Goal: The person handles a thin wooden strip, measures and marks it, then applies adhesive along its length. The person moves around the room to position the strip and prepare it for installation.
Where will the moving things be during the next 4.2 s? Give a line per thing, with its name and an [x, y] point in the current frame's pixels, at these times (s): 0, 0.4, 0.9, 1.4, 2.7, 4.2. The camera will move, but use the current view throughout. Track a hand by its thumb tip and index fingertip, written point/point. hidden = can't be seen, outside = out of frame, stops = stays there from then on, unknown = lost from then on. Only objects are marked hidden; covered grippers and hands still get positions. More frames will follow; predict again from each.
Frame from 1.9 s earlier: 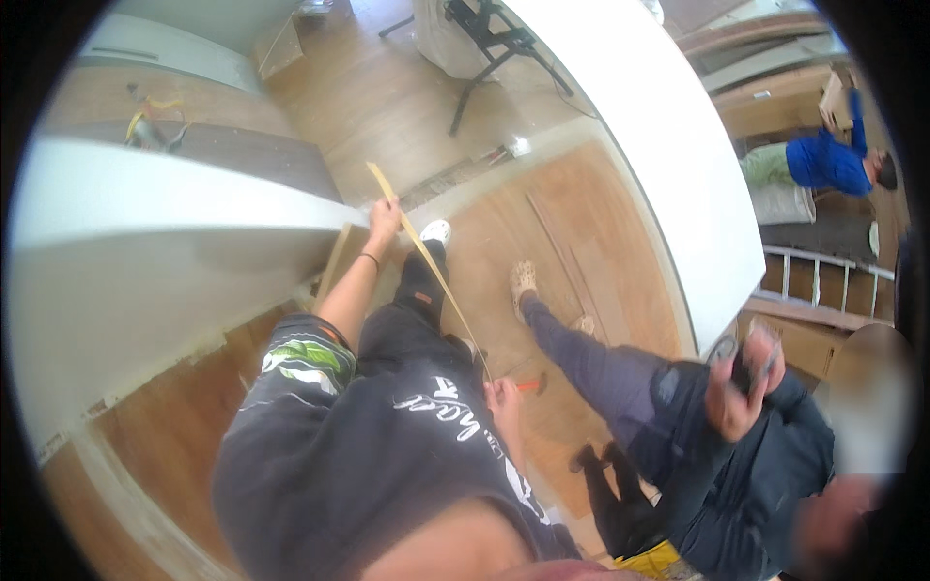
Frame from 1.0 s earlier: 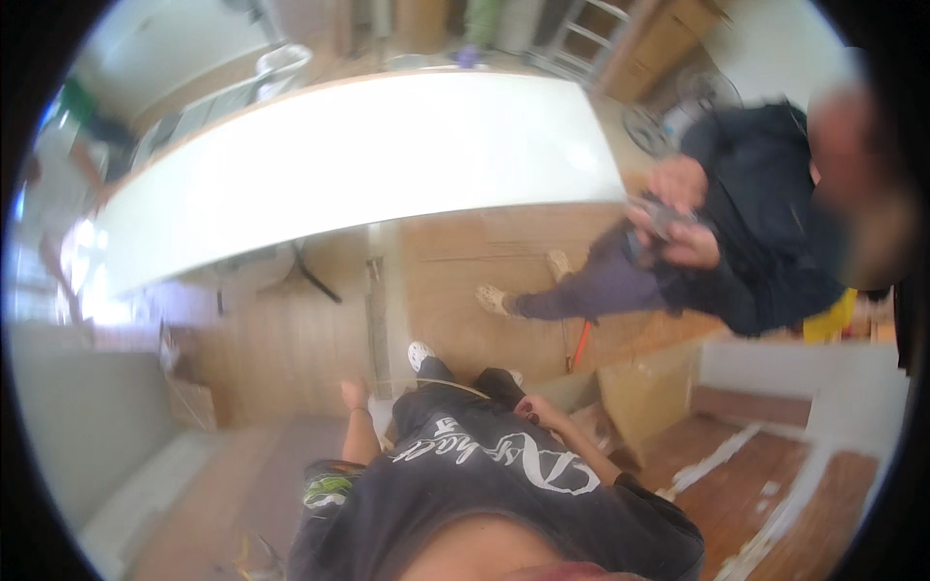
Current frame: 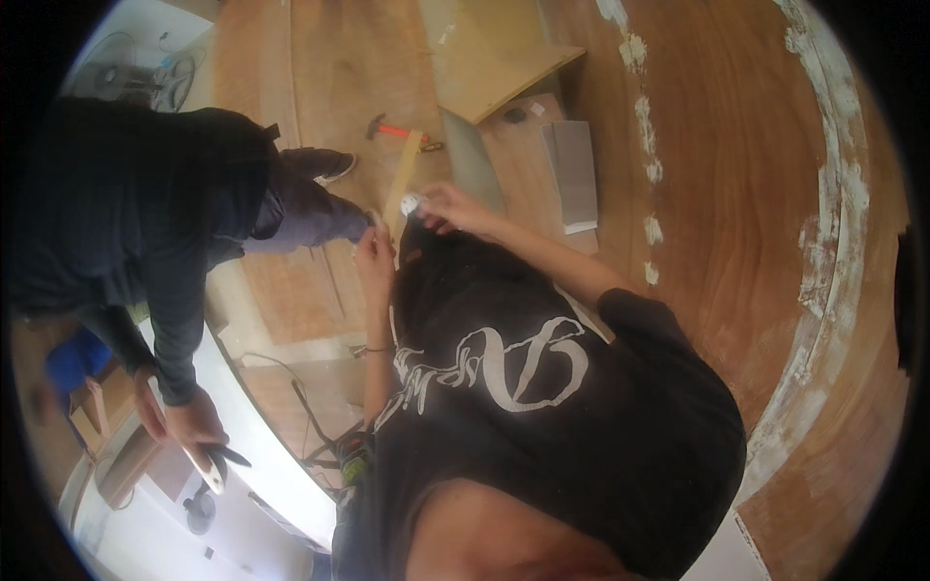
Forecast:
thin wooden strip: [395, 196] [361, 146] [309, 81] outside outside hidden
left hand: [383, 227]/[389, 238] [353, 165]/[358, 178] [307, 88]/[314, 98] outside outside unknown
right hand: [423, 202]/[423, 206] [362, 139]/[362, 146] [314, 85]/[320, 95] outside outside unknown

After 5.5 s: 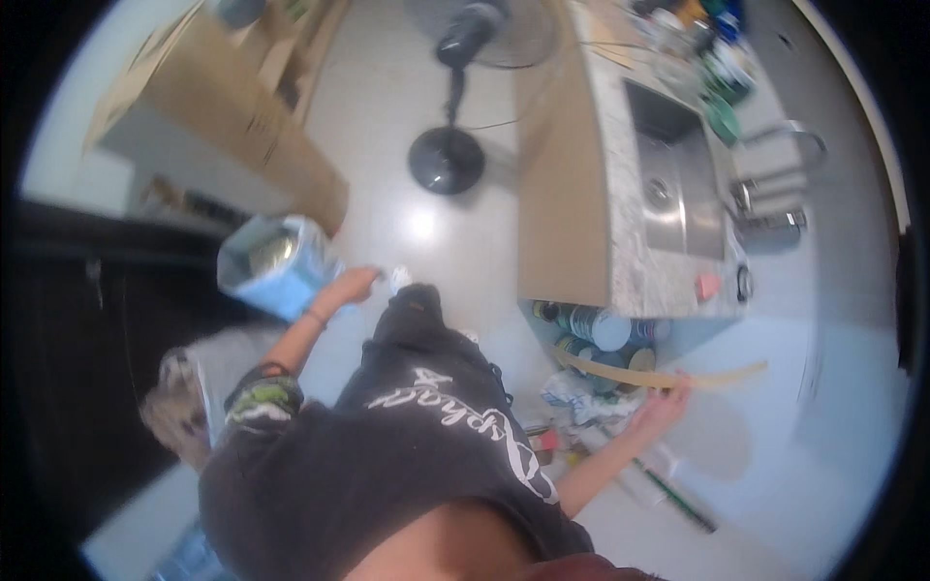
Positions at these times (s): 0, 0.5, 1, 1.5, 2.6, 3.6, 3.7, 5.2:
thin wooden strip: [661, 381] [443, 186] [343, 184] hidden hidden [378, 179] [378, 173] [270, 426]
left hand: [377, 288]/[386, 279] [427, 230]/[432, 234] [342, 261]/[341, 267] [374, 344]/[372, 350] [362, 247]/[360, 243] [252, 205]/[184, 194] [237, 211]/[162, 213] outside
right hand: [676, 379]/[672, 370] [441, 165]/[445, 156] [366, 77]/[374, 72] [353, 170]/[341, 156] [337, 169]/[316, 175] [376, 207]/[372, 210] [374, 202]/[372, 204] [293, 436]/[293, 432]

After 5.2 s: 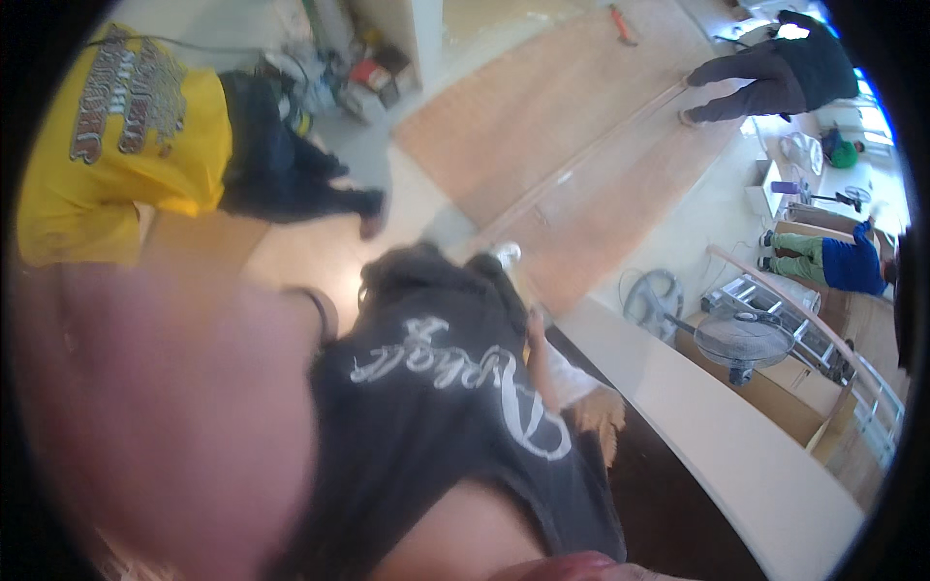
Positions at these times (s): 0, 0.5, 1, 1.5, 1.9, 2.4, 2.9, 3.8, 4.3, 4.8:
thin wooden strip: [529, 337] [598, 261] [506, 120] [461, 70] [450, 80] [464, 69] [544, 81] [644, 125] [710, 158] [746, 177]
right hand: [522, 308]/[523, 308] [589, 245]/[591, 244] [527, 124]/[519, 123] [503, 54]/[504, 57] [495, 59]/[495, 63] [492, 75]/[493, 79] [527, 102]/[526, 107] [670, 225]/[678, 226] [711, 237]/[710, 237] [732, 235]/[732, 235]

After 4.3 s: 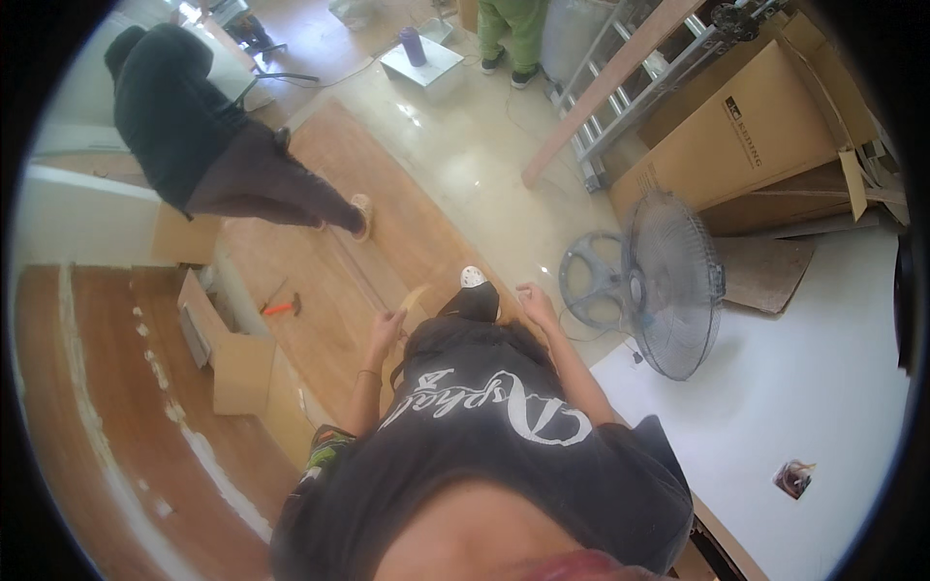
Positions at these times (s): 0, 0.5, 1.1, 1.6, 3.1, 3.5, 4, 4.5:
thin wooden strip: [405, 305] [413, 196] [486, 90] [522, 51] [528, 236] [510, 260] [552, 225] [564, 201]
left hand: [402, 309]/[404, 317] [409, 217]/[412, 218] [467, 102]/[470, 106] [499, 60]/[502, 66] [569, 165]/[586, 179] outside outside [609, 18]/[612, 23]
right hand: [519, 295]/[519, 285] [512, 223]/[512, 215] [469, 105]/[474, 111] [498, 71]/[502, 78] [524, 228]/[531, 231] [525, 258]/[523, 265] [547, 201]/[551, 208] [549, 173]/[559, 186]

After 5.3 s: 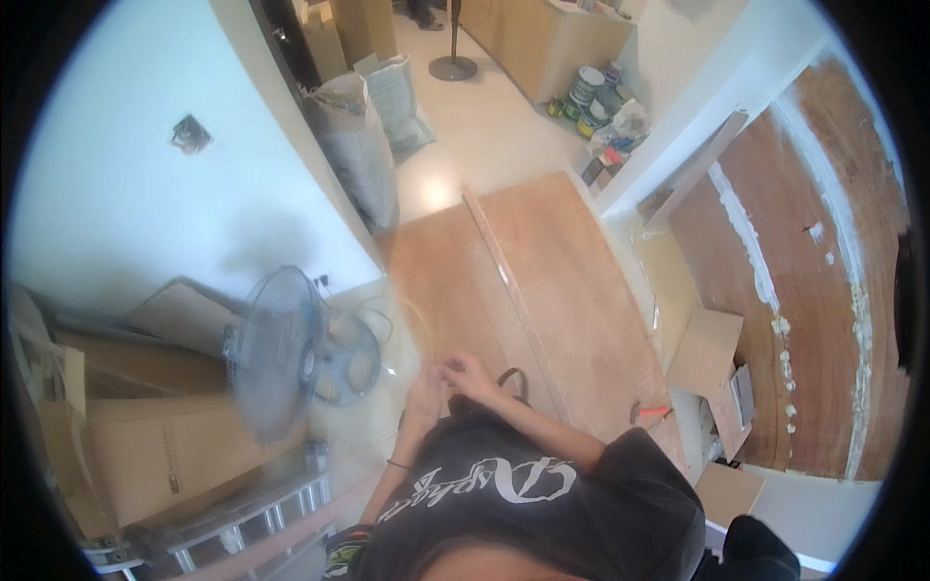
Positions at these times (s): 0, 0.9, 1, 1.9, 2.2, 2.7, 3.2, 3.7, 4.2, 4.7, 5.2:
thin wooden strip: [426, 331] [470, 143] [475, 138] [600, 121] [624, 164] [656, 200] [642, 244] [616, 253] [613, 273] [544, 253] [555, 270]
bottle of amber glue: hidden hidden hidden hidden hidden hidden hidden [635, 206] [645, 206] [630, 241] [594, 228]
left hand: [432, 371]/[438, 361] [474, 166]/[478, 176] [478, 162]/[481, 174] [582, 105]/[573, 115] [612, 147]/[604, 150] [655, 197]/[643, 193] [644, 249]/[636, 247] [626, 267]/[616, 255] [611, 282]/[599, 283] [549, 256]/[536, 254] [558, 294]/[547, 291]
right hand: [435, 372]/[434, 368] [467, 179]/[468, 181] [468, 178]/[470, 181] [579, 164]/[575, 171] [610, 265]/[599, 266] [656, 279]/[655, 282] [642, 256]/[640, 253] [623, 219]/[640, 221] [633, 206]/[646, 210] [622, 247]/[625, 238] [594, 241]/[594, 228]

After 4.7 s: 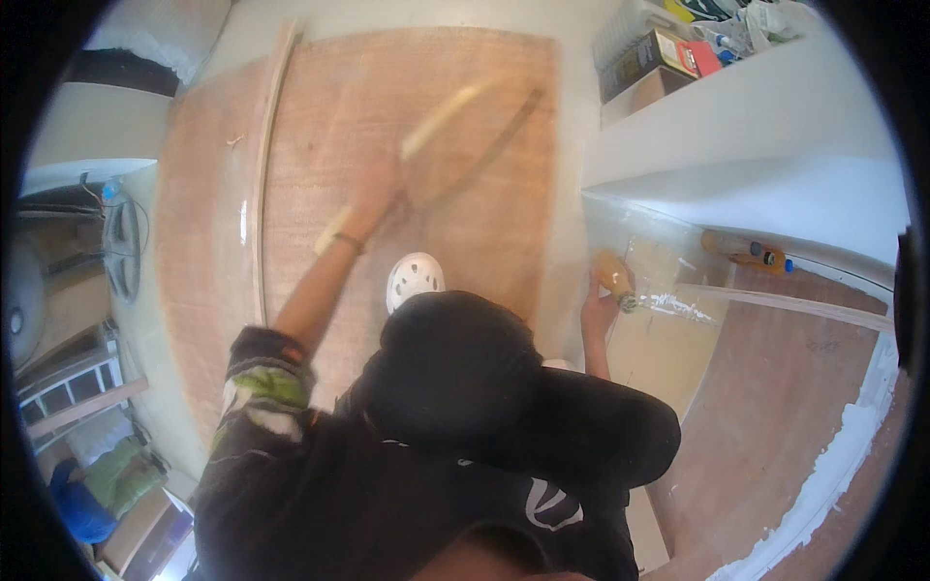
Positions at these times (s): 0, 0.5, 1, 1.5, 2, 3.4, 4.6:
thin wooden strip: [403, 153] [418, 201] [422, 199] [416, 196] [401, 200] [397, 204] [387, 204]
bottle of amber glue: [613, 276] [548, 178] [514, 136] [571, 68] [584, 63] [535, 77] [556, 81]
left hand: [406, 164]/[384, 145] [388, 246]/[370, 226] [382, 248]/[372, 236] [366, 258]/[365, 243] [338, 272]/[339, 251] [338, 275]/[338, 251] [377, 217]/[375, 194]
right hand: [594, 270]/[617, 261] [529, 205]/[558, 182] [526, 174]/[541, 135] [582, 43]/[599, 33] [590, 41]/[597, 45] [526, 81]/[561, 53] [553, 65]/[591, 57]

